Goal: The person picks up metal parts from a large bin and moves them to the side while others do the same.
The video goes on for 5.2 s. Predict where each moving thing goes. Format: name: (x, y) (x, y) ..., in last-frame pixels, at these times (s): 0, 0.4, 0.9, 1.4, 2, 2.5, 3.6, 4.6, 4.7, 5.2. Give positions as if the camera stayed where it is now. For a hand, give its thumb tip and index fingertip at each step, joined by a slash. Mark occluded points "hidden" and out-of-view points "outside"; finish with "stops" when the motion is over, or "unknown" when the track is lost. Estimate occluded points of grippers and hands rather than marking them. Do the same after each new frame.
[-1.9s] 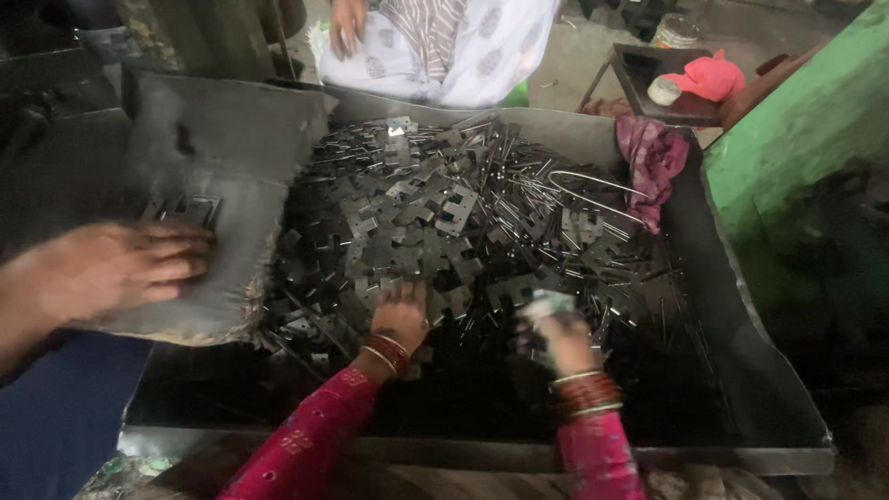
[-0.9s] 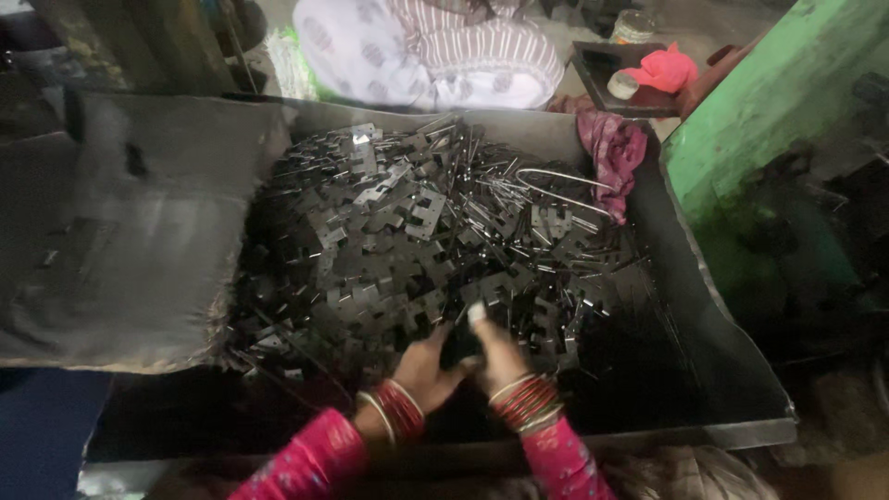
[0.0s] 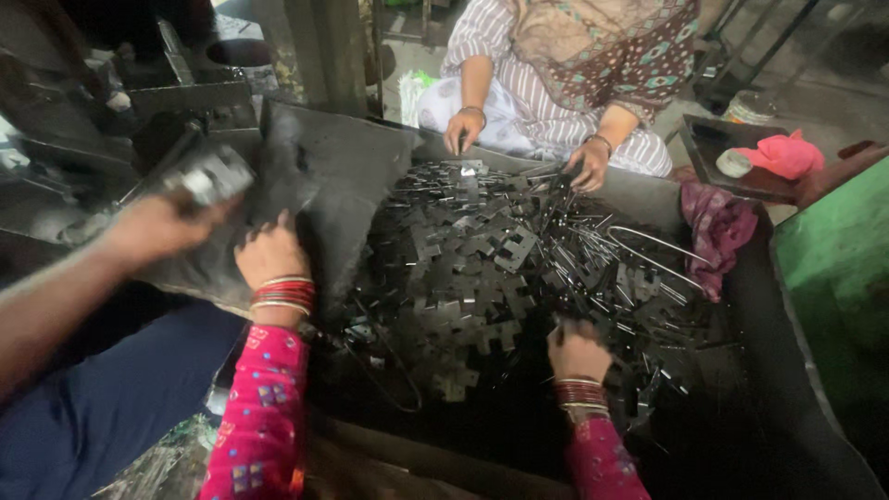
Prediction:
notched metal hinge leaf: (572, 328) (596, 311) (589, 317) (592, 325) (514, 337) (271, 215) hidden hidden hidden hidden
notched metal hinge leaf: hidden hidden (474, 299) (459, 321) (503, 341) (254, 220) hidden hidden hidden hidden
notched metal hinge: hidden hidden hidden hidden hidden hidden (455, 310) (447, 295) (403, 238) (349, 239)
left hand: (289, 230)/(289, 218) (452, 317)/(446, 310) (488, 331)/(486, 326) (448, 278)/(465, 296) (493, 358)/(492, 334) (278, 218)/(263, 195) (424, 285)/(427, 274) (442, 302)/(446, 282) (383, 262)/(390, 248) (371, 244)/(345, 213)
right hand: (555, 332)/(565, 332) (634, 337)/(636, 321) (569, 326)/(579, 306) (581, 325)/(585, 318) (536, 377)/(537, 361) (628, 410)/(638, 389) (520, 383)/(515, 367) (499, 382)/(496, 368) (485, 393)/(484, 376) (458, 420)/(462, 397)

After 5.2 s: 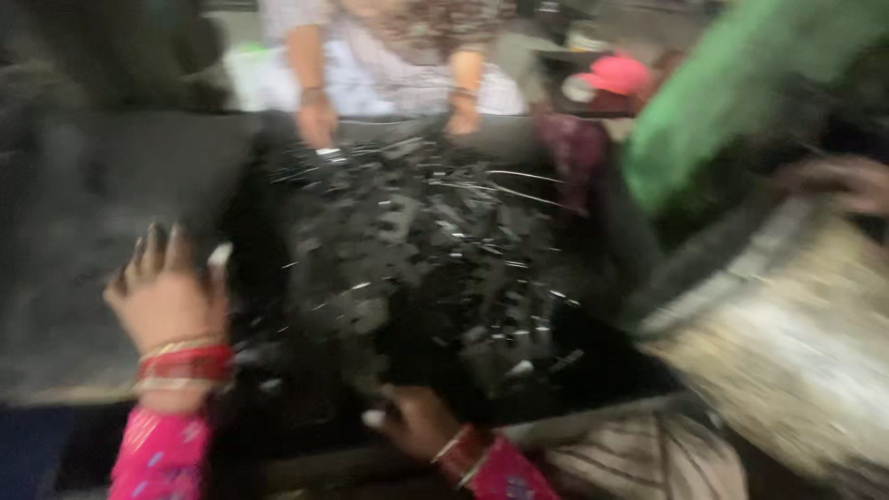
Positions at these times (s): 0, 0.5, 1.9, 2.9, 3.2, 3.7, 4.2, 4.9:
notched metal hinge: (187, 266) (113, 285) (113, 285) (113, 285) (113, 285) hidden hidden hidden
U-shaped metal wire: (306, 408) (306, 408) (306, 408) (306, 408) (306, 408) (306, 408) (336, 379) (419, 348)
left hand: (221, 263)/(175, 236) (292, 283)/(275, 255) (320, 325)/(314, 294) (322, 340)/(309, 326) (321, 343)/(314, 326) (313, 365)/(312, 344) (314, 380)/(322, 370) (374, 345)/(379, 309)
right hand: (369, 419)/(371, 393) (372, 429)/(377, 402) (602, 282)/(592, 328) (625, 259)/(549, 287) (372, 441)/(374, 412) (379, 433)/(379, 403) (365, 426)/(378, 391) (442, 346)/(437, 337)

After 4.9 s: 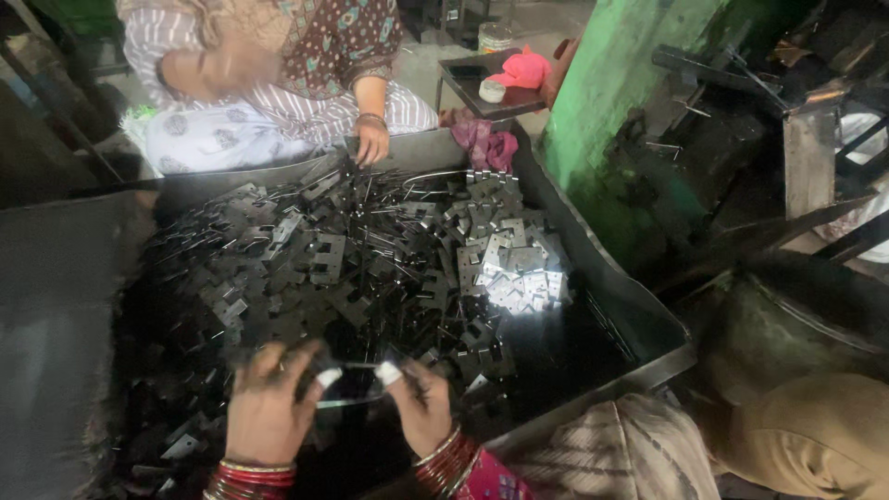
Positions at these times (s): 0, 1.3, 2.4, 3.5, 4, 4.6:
U-shaped metal wire: (353, 385) (525, 250) (477, 301) (442, 385) (497, 311) (448, 359)
left hand: (316, 389)/(314, 350) (511, 266)/(504, 253) (414, 342)/(423, 298) (414, 398)/(424, 350) (453, 327)/(453, 314) (357, 442)/(382, 376)
right hand: (388, 373)/(383, 365) (594, 344)/(608, 336) (595, 343)/(613, 341) stops

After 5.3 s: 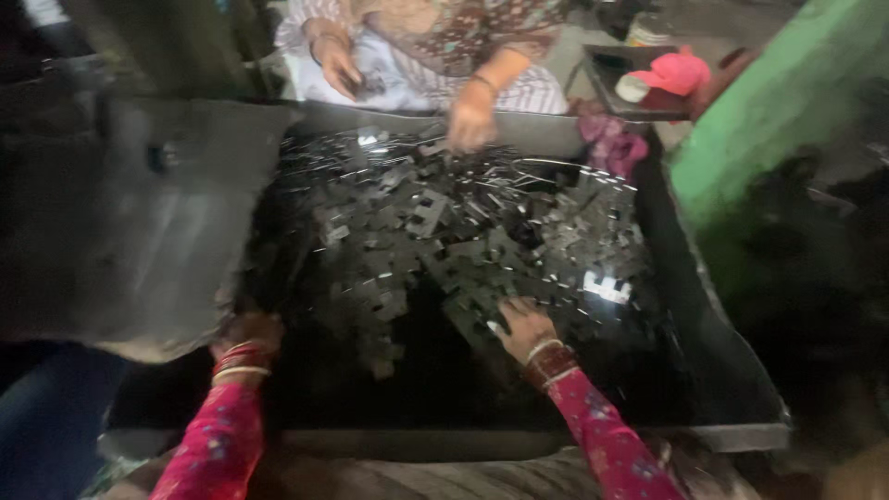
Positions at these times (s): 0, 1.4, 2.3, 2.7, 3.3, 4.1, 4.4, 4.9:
notched metal hinge leaf: hidden (544, 308) (407, 362) (510, 318) (282, 278) (92, 248) stops
notched metal hinge leaf: hidden (372, 315) (369, 306) (365, 285) (281, 273) (79, 250) stops
notched metal hinge leaf: hidden hidden hidden hidden (474, 316) (553, 325) (445, 344) (461, 338)
notched metal hinge leaf: hidden hidden hidden hidden hidden (372, 292) (376, 290) (371, 263)
left hand: (276, 315)/(251, 317) (379, 350)/(396, 338) (367, 302)/(361, 291) (367, 301)/(367, 284) (306, 291)/(301, 267) (384, 316)/(389, 284) (388, 311)/(395, 293) (346, 266)/(347, 241)
right hand: (494, 326)/(502, 304) (581, 306)/(581, 293) (429, 371)/(422, 356) (502, 313)/(506, 300) (445, 334)/(454, 326) (573, 295)/(554, 299) (429, 362)/(437, 349) (439, 349)/(442, 331)

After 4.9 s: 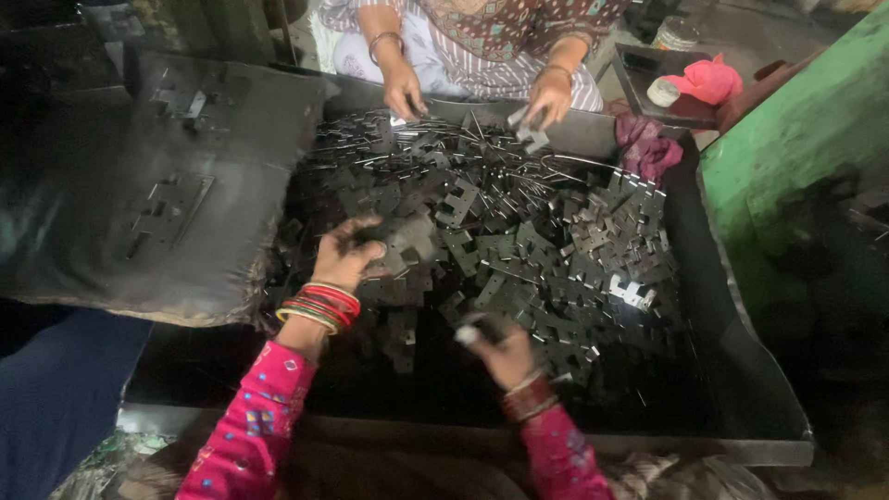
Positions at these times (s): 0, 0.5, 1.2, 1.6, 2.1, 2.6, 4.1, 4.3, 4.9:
notched metal hinge leaf: (486, 329) (471, 324) (153, 184) (144, 195) (128, 214) (128, 214) (128, 214) (128, 214) hidden
notched metal hinge leaf: (403, 247) (463, 327) (142, 191) (129, 202) (106, 222) (106, 222) (106, 222) (106, 222) hidden
notched metal hinge leaf: hidden hidden (481, 303) (474, 316) (530, 310) (431, 335) (206, 187) (193, 186) (187, 214)
notched metal hinge leaf: hidden hidden hidden hidden (389, 269) (389, 270) (186, 196) (169, 196) (155, 223)
notched metal hinge leaf: hidden hidden hidden hidden hidden hidden (505, 302) (505, 301) (590, 323)
left hand: (380, 248)/(381, 223) (462, 341)/(457, 304) (165, 200)/(167, 176) (228, 187)/(204, 158) (407, 297)/(409, 288) (383, 260)/(382, 239) (203, 203)/(196, 182) (194, 192)/(167, 168) (406, 330)/(404, 330)
right hand: (466, 339)/(469, 321) (490, 309)/(483, 309) (459, 322)/(476, 321) (491, 312)/(489, 301) (521, 309)/(514, 296) (437, 342)/(437, 336) (492, 338)/(513, 312) (496, 336)/(511, 311) (644, 310)/(591, 289)

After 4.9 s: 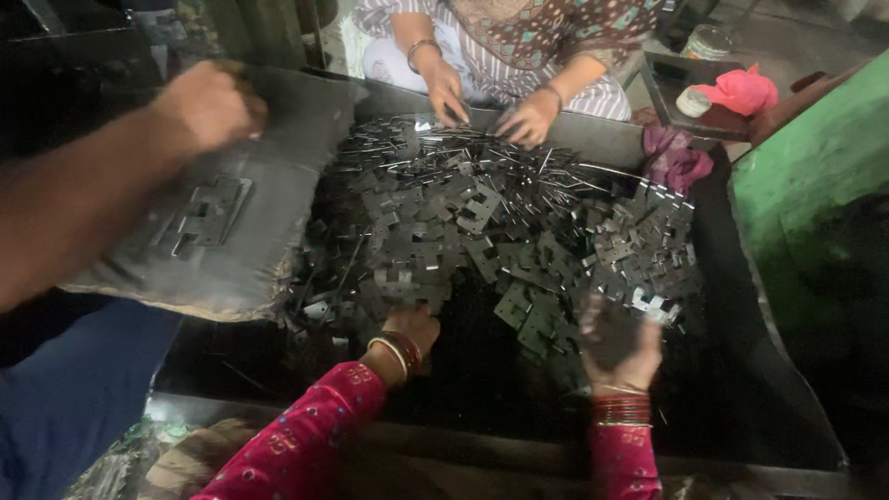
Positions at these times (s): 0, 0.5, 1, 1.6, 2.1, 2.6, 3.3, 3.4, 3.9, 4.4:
notched metal hinge leaf: (614, 333) (478, 325) (559, 323) (540, 320) (568, 344) (583, 333) (306, 189) (230, 188) (223, 209) (223, 209)
notched metal hinge leaf: hidden hidden hidden hidden (491, 327) (499, 298) (295, 198) (214, 198) (193, 222) (193, 222)
left hand: (427, 332)/(424, 332) (434, 323)/(434, 320) (436, 352)/(438, 340) (446, 286)/(444, 271) (476, 339)/(492, 321) (481, 290)/(483, 281) (296, 236)/(286, 244) (236, 222)/(222, 192) (432, 318)/(435, 303) (414, 279)/(415, 277)
right hand: (672, 322)/(616, 298) (469, 337)/(476, 335) (549, 315)/(552, 312) (564, 326)/(555, 323) (553, 330)/(558, 334) (560, 332)/(568, 327) (520, 352)/(537, 325) (531, 356)/(550, 325) (551, 321)/(570, 313) (583, 304)/(557, 305)

